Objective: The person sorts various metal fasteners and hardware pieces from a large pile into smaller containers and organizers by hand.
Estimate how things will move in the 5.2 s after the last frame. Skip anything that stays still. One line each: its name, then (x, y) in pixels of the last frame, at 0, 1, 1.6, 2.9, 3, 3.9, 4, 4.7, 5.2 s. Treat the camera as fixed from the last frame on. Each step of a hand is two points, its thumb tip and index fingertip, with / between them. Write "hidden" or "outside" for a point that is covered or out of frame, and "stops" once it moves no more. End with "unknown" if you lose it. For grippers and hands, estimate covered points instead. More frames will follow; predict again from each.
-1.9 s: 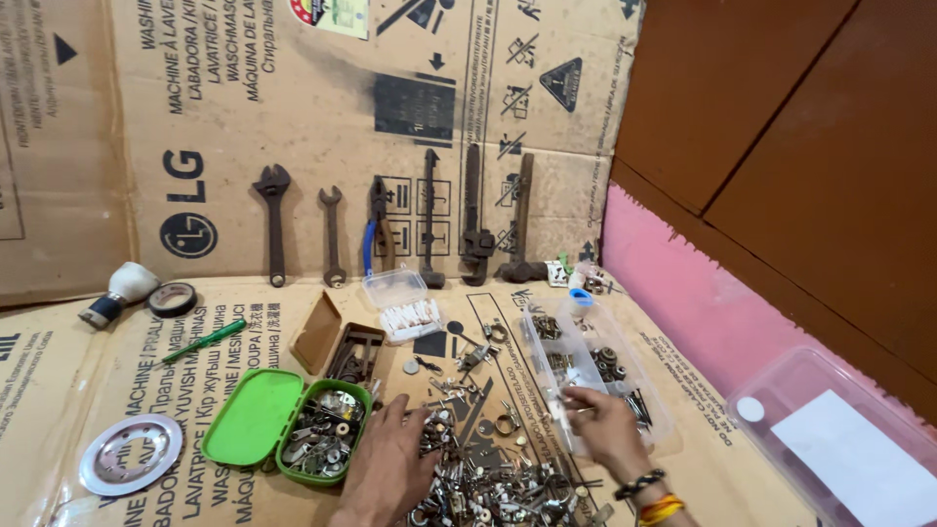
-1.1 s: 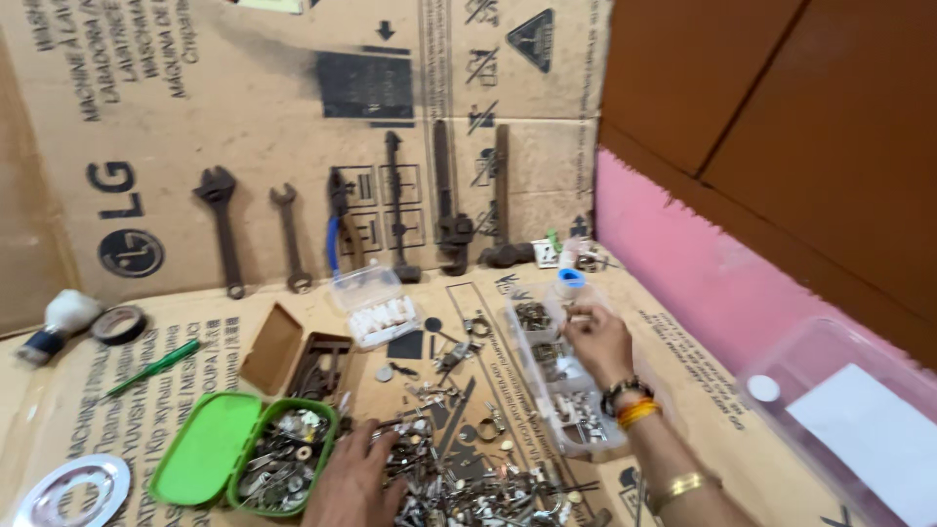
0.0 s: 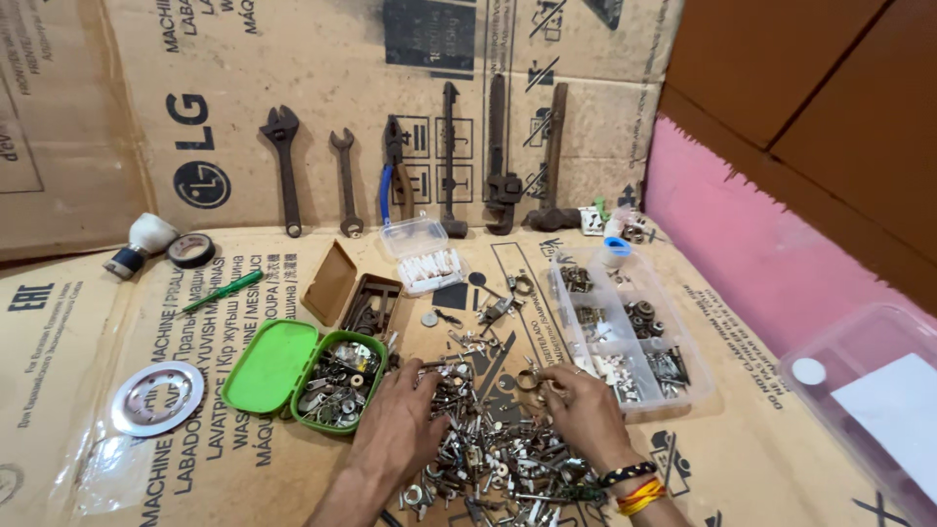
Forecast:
metal screw: hidden hidden hidden hidden (504, 376) (662, 333) hidden hidden hidden
left hand: (442, 419)/(433, 368) (444, 421)/(436, 372) (443, 420)/(433, 368) (444, 418)/(435, 366) (444, 418)/(434, 367) (440, 415)/(430, 363) (440, 416)/(429, 364) (445, 419)/(436, 369) (454, 426)/(442, 385)
right hand: (548, 391)/(541, 372) (535, 382)/(525, 373) (531, 358)/(530, 346) (519, 379)/(505, 370) (518, 382)/(504, 376) (659, 334)/(664, 327) (631, 329)/(633, 320) (550, 393)/(547, 393) (548, 393)/(551, 389)

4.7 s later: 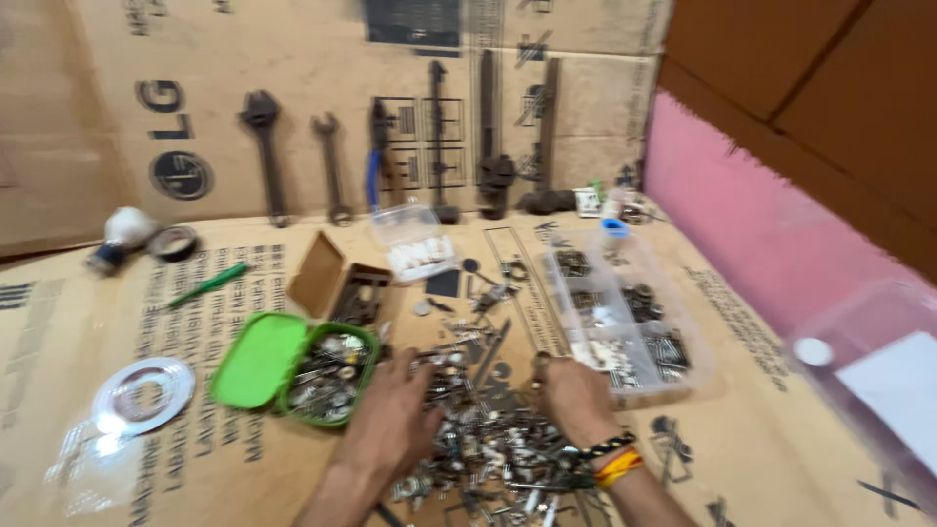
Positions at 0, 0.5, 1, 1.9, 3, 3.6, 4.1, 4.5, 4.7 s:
white plastic wall plug: hidden hidden hidden hidden hidden (525, 381) (525, 381) (494, 348) (476, 328)
small dark screw: hidden hidden hidden hidden (500, 398) (590, 296) (559, 250) hidden hidden
left hand: (439, 411)/(429, 360) (448, 418)/(436, 377) (431, 409)/(430, 365) (392, 389)/(361, 369) (414, 406)/(397, 363) (421, 412)/(406, 362) (430, 407)/(416, 366) (433, 411)/(419, 364) (428, 423)/(416, 376)
right hand: (547, 381)/(544, 381) (546, 381)/(549, 377) (537, 391)/(551, 384) (436, 335)/(437, 323) (508, 405)/(512, 400) (607, 294)/(599, 287) (562, 250)/(570, 249) (528, 372)/(520, 363) (529, 388)/(525, 385)

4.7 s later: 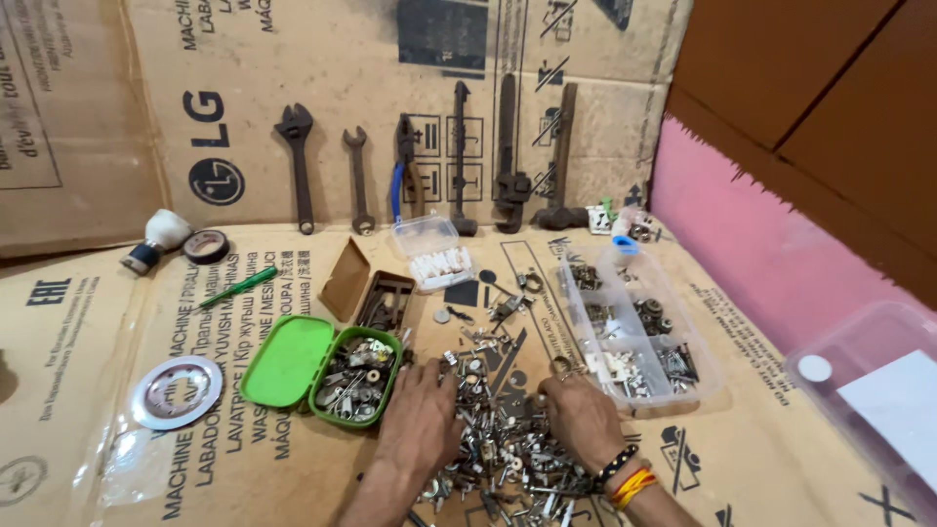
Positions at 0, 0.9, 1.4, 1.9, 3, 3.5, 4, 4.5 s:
white plastic wall plug: (503, 336) (443, 271) hidden hidden hidden hidden hidden hidden
small metal bolt: hidden hidden hidden hidden (488, 394) (599, 312) (579, 259) hidden
left hand: (458, 425)/(446, 379) (454, 394)/(456, 374) (458, 416)/(448, 383) (457, 428)/(441, 390) (468, 410)/(472, 396) (470, 412)/(468, 392) (474, 404)/(473, 383) (468, 404)/(463, 387)
right hand: (553, 395)/(549, 392) (450, 273)/(446, 266) (529, 378)/(523, 367) (504, 405)/(473, 379) (489, 413)/(483, 390) (601, 315)/(601, 306) (589, 265)/(590, 258) (579, 374)/(571, 366)

